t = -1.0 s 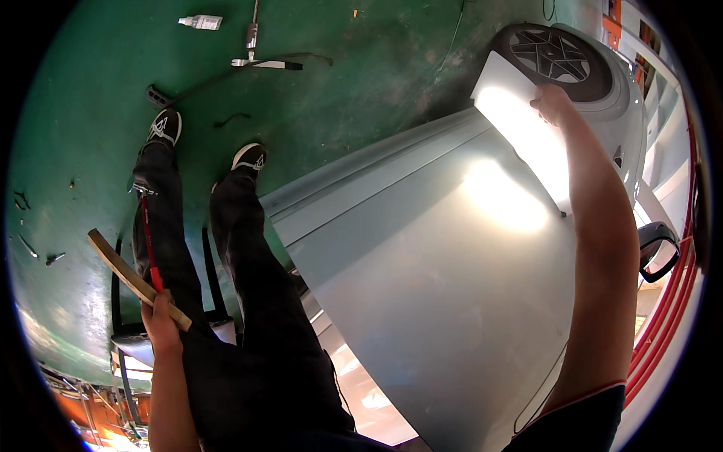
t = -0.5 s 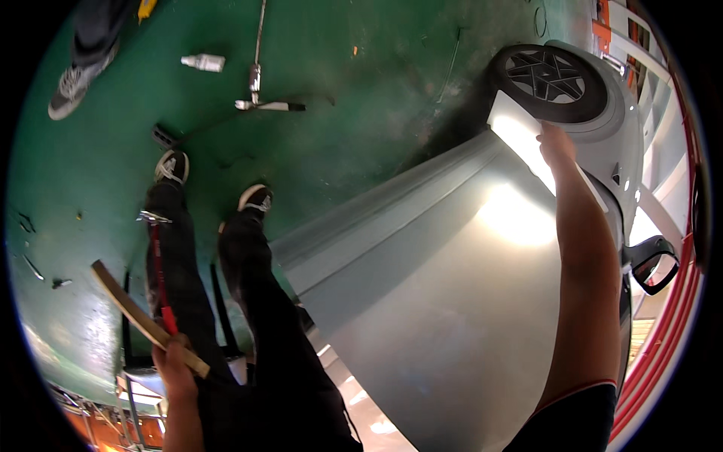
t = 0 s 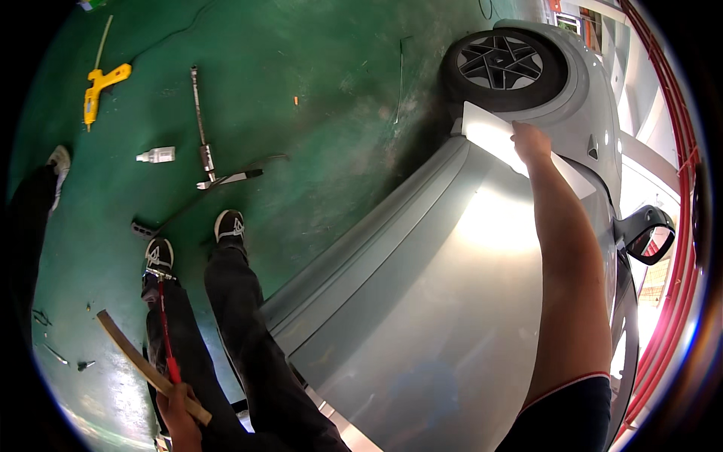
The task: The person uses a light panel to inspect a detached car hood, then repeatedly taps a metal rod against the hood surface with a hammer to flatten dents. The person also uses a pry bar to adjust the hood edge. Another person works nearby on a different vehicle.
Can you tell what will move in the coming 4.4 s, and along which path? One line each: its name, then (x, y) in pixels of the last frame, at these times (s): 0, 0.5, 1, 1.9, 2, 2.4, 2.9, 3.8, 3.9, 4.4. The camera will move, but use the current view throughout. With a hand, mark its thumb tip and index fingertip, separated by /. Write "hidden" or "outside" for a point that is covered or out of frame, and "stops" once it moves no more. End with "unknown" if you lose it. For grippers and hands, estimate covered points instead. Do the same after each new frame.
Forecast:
white LED light panel: (514, 147) (499, 152) (478, 146) (488, 153) stops
red-handled hammer: (166, 328) (174, 323) (175, 323) (169, 325) (166, 326) (154, 281) (240, 315) (220, 301) (216, 322) (234, 364)
curved wooden stick: (149, 371) (137, 353) (132, 346) (152, 368) (149, 361) (165, 323) (238, 312) (222, 299) (217, 315) (240, 365)
low stool with black metal legs: (232, 409) (232, 409) (232, 409) (232, 409) (232, 409) (232, 409) (196, 421) (136, 378) (128, 378) (138, 432)
left hand: (179, 385)/(179, 388) (195, 392)/(185, 371) (196, 392)/(183, 371) (191, 388)/(195, 390) (186, 381)/(190, 384) (203, 378)/(175, 353) (216, 415)/(195, 399) (153, 362)/(147, 353) (131, 350)/(125, 343) (120, 398)/(120, 387)
right hand: (515, 137)/(516, 133) (501, 131)/(506, 136) (486, 131)/(490, 131) (311, 207)/(308, 190) (228, 284)/(230, 271) (168, 339)/(173, 327) (232, 314)/(234, 311) (215, 298)/(216, 293) (211, 313)/(210, 308) (226, 353)/(225, 347)

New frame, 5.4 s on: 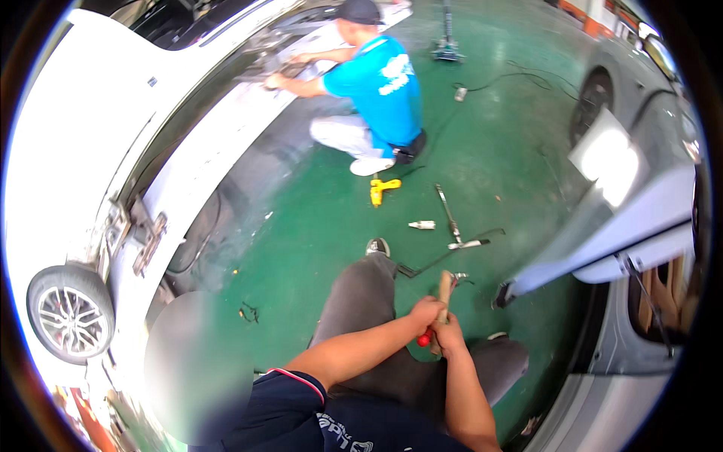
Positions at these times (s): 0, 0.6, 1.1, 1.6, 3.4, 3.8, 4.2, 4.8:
red-handled hammer: (435, 319) (464, 301) (458, 300) (458, 300) (458, 300) (458, 300) (464, 294) (470, 261)
curved wooden stick: (442, 310) (455, 302) (441, 299) stops
long curved metal rod with black handle: (450, 252) (450, 252) (449, 253) (470, 266) (441, 274) (429, 283) stops
small wooden punch: hidden hidden (440, 260) (461, 280) hidden hidden hidden hidden
left hand: (442, 304)/(440, 303) (464, 251)/(464, 256) (443, 256)/(443, 259) (458, 273)/(457, 276) (423, 315)/(417, 313) (404, 319)/(397, 312) (450, 304)/(451, 312) (470, 282)/(472, 285)
right hand: (430, 319)/(436, 313) (444, 317)/(457, 316) (409, 274)/(415, 272) (426, 300)/(425, 303) (440, 334)/(441, 333) (438, 326)/(441, 332) (452, 308)/(455, 313) (476, 301)/(475, 307)

